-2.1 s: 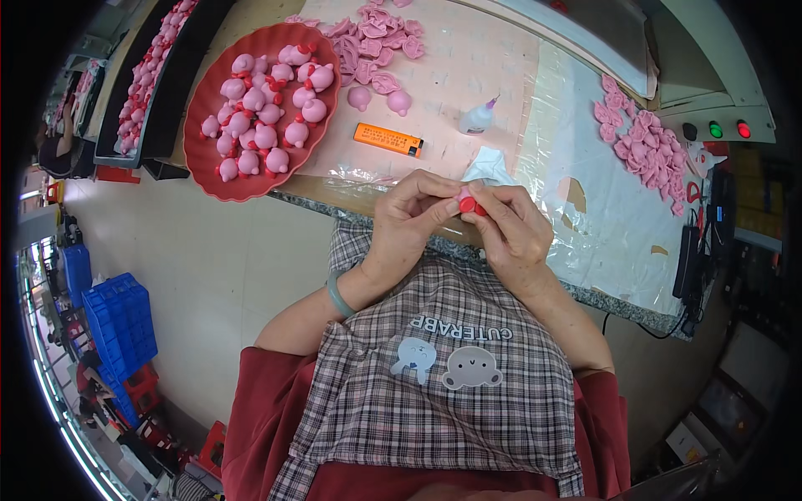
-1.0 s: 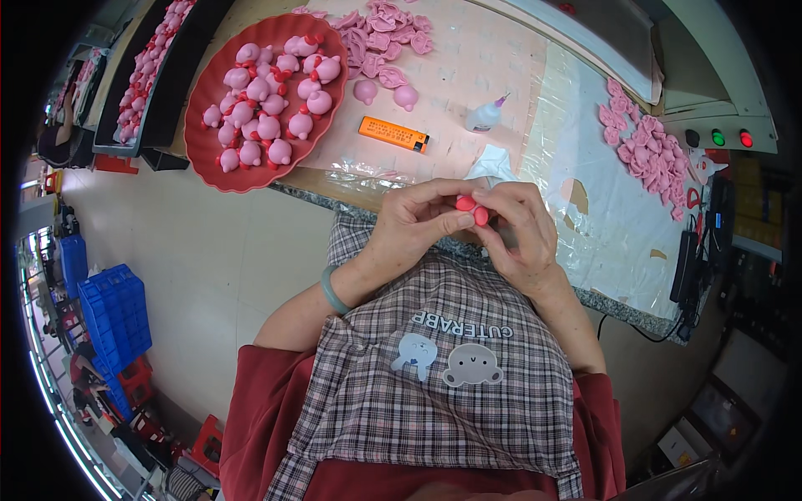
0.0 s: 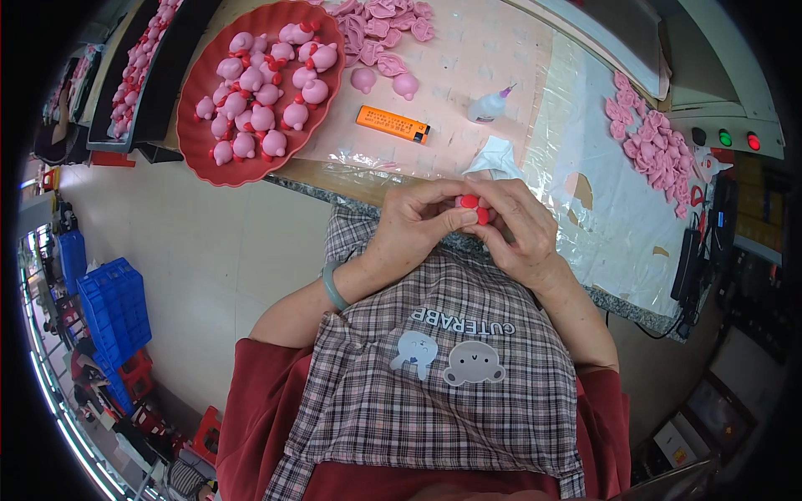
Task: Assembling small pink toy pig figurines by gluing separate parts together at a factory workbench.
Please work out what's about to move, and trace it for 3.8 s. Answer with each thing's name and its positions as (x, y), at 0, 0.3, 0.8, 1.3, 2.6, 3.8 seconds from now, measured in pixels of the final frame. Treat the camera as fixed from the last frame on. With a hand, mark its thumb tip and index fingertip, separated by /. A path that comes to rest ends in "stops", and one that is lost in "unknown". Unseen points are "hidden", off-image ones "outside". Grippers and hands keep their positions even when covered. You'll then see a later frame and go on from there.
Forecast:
pink toy figurine with red feet: (472, 207) (472, 207) (473, 206) (473, 207) (469, 199) (466, 191)
left hand: (470, 216)/(476, 188) (469, 215)/(474, 188) (469, 214)/(476, 190) (470, 215)/(474, 190) (467, 209)/(476, 177) (458, 200)/(469, 171)
right hand: (468, 219)/(472, 178) (468, 219)/(472, 180) (468, 220)/(471, 179) (468, 219)/(471, 180) (478, 216)/(478, 168) (484, 197)/(494, 192)

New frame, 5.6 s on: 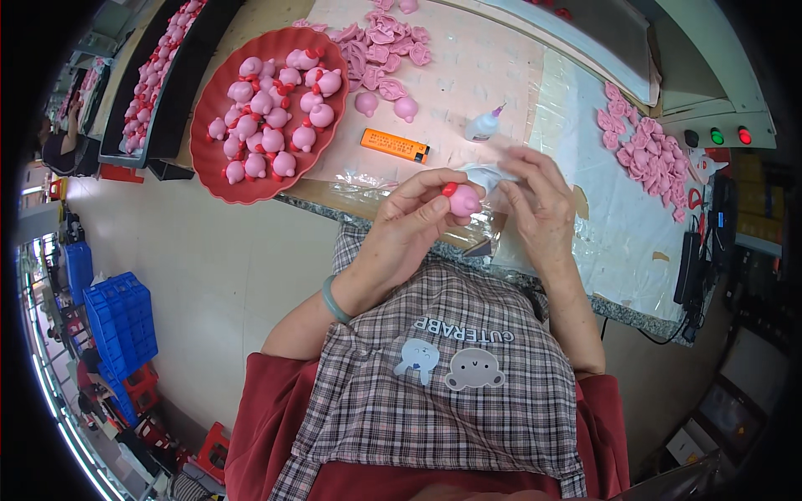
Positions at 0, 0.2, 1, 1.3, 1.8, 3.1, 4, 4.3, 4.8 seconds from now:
pink toy figurine with red feet: (462, 199) (461, 193) (462, 202) (450, 192) (459, 205) (457, 196) (464, 203) (463, 202) (428, 175)
left hand: (444, 195)/(460, 172) (444, 188)/(460, 166) (455, 201)/(462, 181) (436, 185)/(452, 167) (442, 189)/(458, 185) (432, 181)/(458, 172) (444, 197)/(457, 184) (444, 196)/(457, 183) (404, 169)/(424, 154)
right hand: (509, 184)/(508, 162) (517, 183)/(521, 156) (468, 213)/(476, 181) (508, 187)/(509, 156) (492, 195)/(494, 186) (505, 187)/(510, 168) (460, 209)/(470, 174) (464, 209)/(471, 169) (483, 260)/(480, 238)

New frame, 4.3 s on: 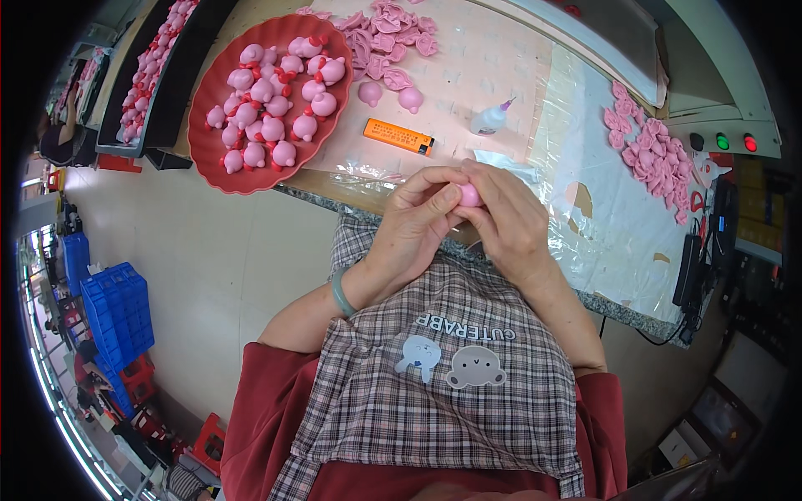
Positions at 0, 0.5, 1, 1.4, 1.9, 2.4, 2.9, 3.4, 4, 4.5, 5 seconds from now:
pink toy figurine with red feet: (467, 195) (432, 167) (442, 179) (445, 180) (453, 185) (466, 195) (468, 195) hidden hidden hidden hidden
red toy feet piece: hidden hidden hidden hidden hidden hidden hidden hidden hidden (573, 13) (599, 47)
small dark triangular piece: hidden (479, 242) (493, 205) stops
left hand: (447, 189)/(461, 177) (408, 160)/(428, 145) (417, 164)/(446, 150) (421, 167)/(451, 150) (440, 193)/(459, 160) (458, 204)/(455, 176) (461, 198)/(454, 179) (300, 103)/(303, 72) (421, 26)/(427, 22) (423, 19)/(432, 10) (432, 149)/(440, 112)
right hand: (468, 203)/(477, 162) (485, 256)/(482, 233) (541, 317)/(539, 272) outside/(596, 499) (532, 400)/(538, 364) (462, 208)/(466, 164) (465, 204)/(468, 164) (524, 175)/(526, 137) (598, 57)/(593, 45) (579, 18)/(578, 6) (588, 46)/(588, 37)

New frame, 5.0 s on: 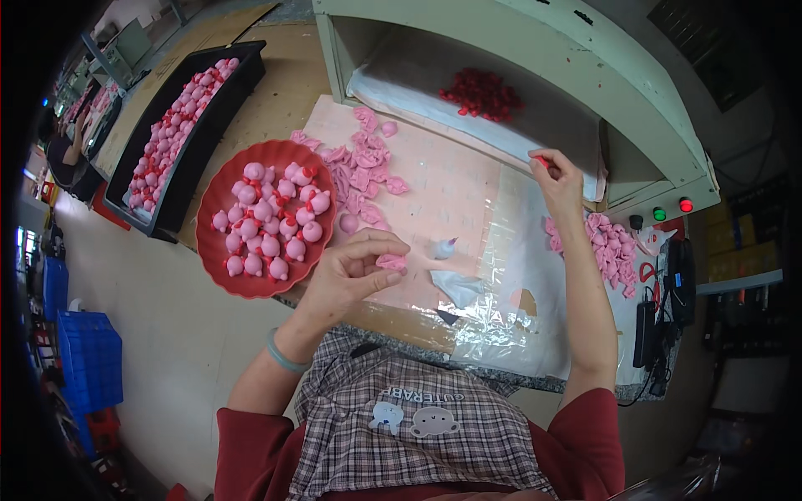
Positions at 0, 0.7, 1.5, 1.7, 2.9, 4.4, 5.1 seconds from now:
pink toy half shell: (392, 262) (434, 317) (431, 322) (431, 321) (431, 306) (411, 287) (420, 293)
red toy feet piece: (543, 162) (460, 312) (441, 318) (440, 317) (439, 315) (410, 299) (417, 307)
glue bottle with purple nozzle: (442, 249) (442, 249) (442, 249) (442, 249) (442, 249) (442, 249) (486, 274)
left hand: (397, 276)/(405, 246) (429, 326)/(440, 309) (424, 321)/(426, 312) (423, 319)/(425, 310) (425, 319)/(429, 298) (399, 306)/(404, 271) (405, 309)/(418, 274)
right hand: (533, 163)/(534, 153) (458, 319)/(457, 302) (441, 335)/(439, 314) (445, 331)/(439, 313) (437, 318)/(441, 306) (464, 280)/(474, 241) (490, 282)/(487, 251)

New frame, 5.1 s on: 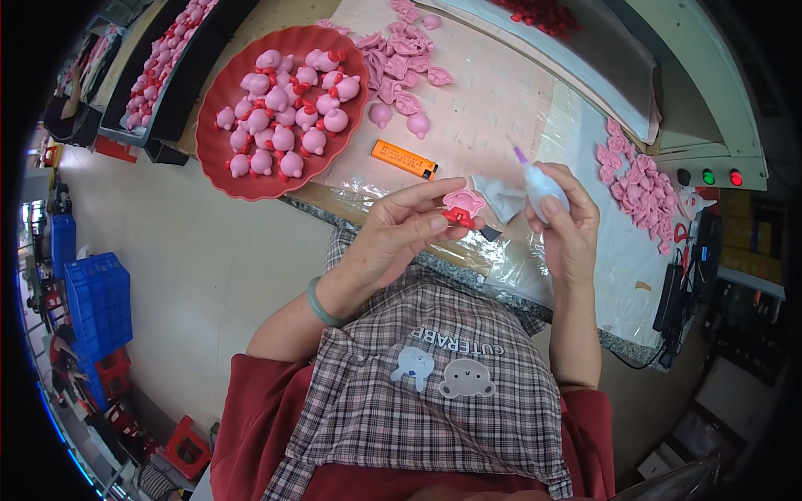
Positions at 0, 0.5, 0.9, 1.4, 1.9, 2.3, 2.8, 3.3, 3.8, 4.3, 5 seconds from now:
pink toy half shell: (464, 202) (478, 214) (479, 217) (481, 218) (480, 218) stops
red toy feet piece: (459, 218) (472, 232) (473, 233) stops
glue bottle with purple nozzle: (544, 189) (565, 218) (563, 228) (549, 241) (545, 244) (541, 244) (543, 244) (539, 244) (543, 242) (547, 241) (549, 241)
left hand: (445, 219)/(462, 179) (462, 236)/(476, 195) (463, 239)/(478, 198) (464, 239)/(479, 199) (464, 240)/(478, 200) stops
right hand: (544, 200)/(541, 164) (554, 225)/(576, 180) (563, 227)/(580, 186) (545, 250)/(574, 201) (535, 257)/(571, 206) (537, 252)/(568, 204) (538, 250)/(567, 204) (535, 253)/(565, 205) (532, 254)/(568, 209) (538, 251)/(574, 210) (540, 252)/(576, 212)

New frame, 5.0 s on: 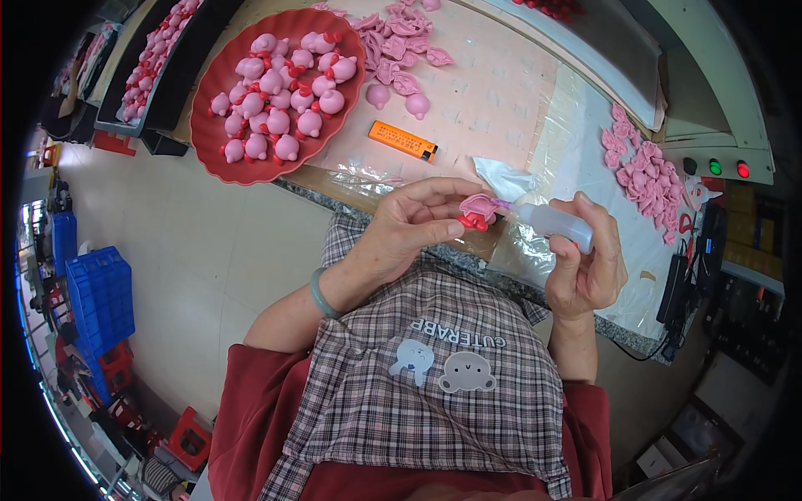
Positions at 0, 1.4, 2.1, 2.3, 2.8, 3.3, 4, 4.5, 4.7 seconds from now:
pink toy half shell: (477, 205) (472, 193) (469, 190) (466, 187) (468, 189) stops
red toy feet piece: (472, 222) (468, 208) stops
left hand: (464, 226)/(479, 187) (458, 217)/(467, 175) (455, 214)/(465, 173) (453, 211)/(461, 170) (455, 213)/(464, 171) (457, 217)/(468, 174) (452, 209)/(463, 170) stops
right hand: (544, 236)/(582, 194) (543, 226)/(578, 193) (546, 228)/(580, 193) (544, 230)/(575, 195) (534, 230)/(566, 192) (537, 222)/(569, 185) (533, 224)/(561, 185) (542, 221)/(563, 182) (545, 217)/(562, 178)

